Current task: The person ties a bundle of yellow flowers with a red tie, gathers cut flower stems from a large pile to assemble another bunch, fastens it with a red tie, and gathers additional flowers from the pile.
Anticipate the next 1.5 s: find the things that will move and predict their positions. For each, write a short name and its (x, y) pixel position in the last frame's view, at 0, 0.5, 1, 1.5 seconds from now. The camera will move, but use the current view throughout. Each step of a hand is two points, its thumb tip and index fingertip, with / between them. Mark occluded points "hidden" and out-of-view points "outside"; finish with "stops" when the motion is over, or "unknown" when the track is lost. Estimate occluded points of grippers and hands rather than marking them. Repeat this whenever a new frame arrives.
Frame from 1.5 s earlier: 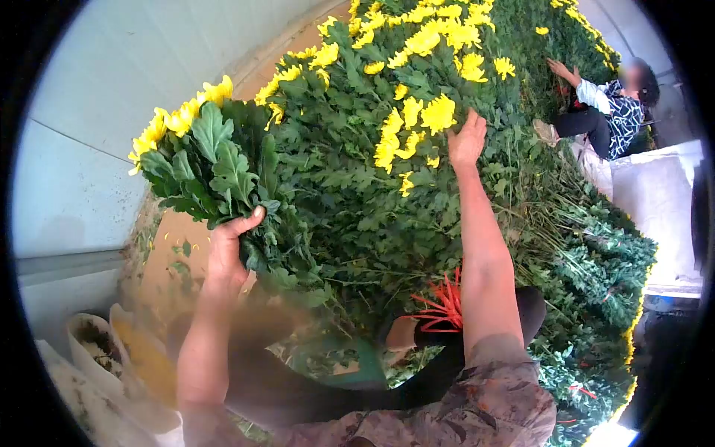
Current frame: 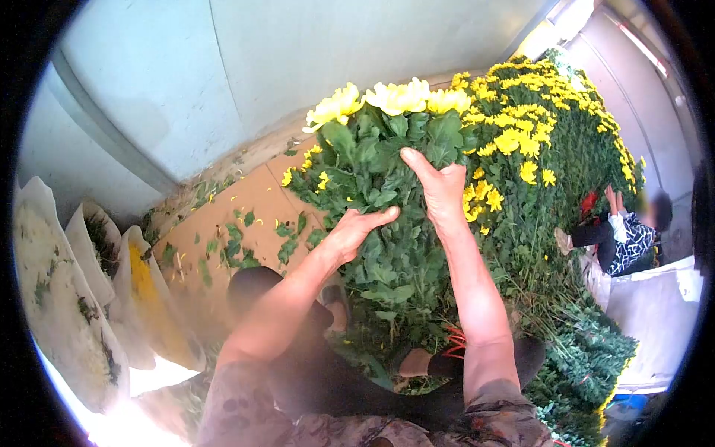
bunch of yellow chrysanthemums: (380, 168) (379, 172) (307, 178) (330, 193)
left hand: (400, 213)/(393, 199) (406, 229)/(401, 216) (337, 200)/(333, 198) (350, 217)/(345, 212)
right hand: (405, 154)/(413, 139) (441, 139)/(422, 142) (445, 230)/(451, 221) (479, 263)/(486, 256)

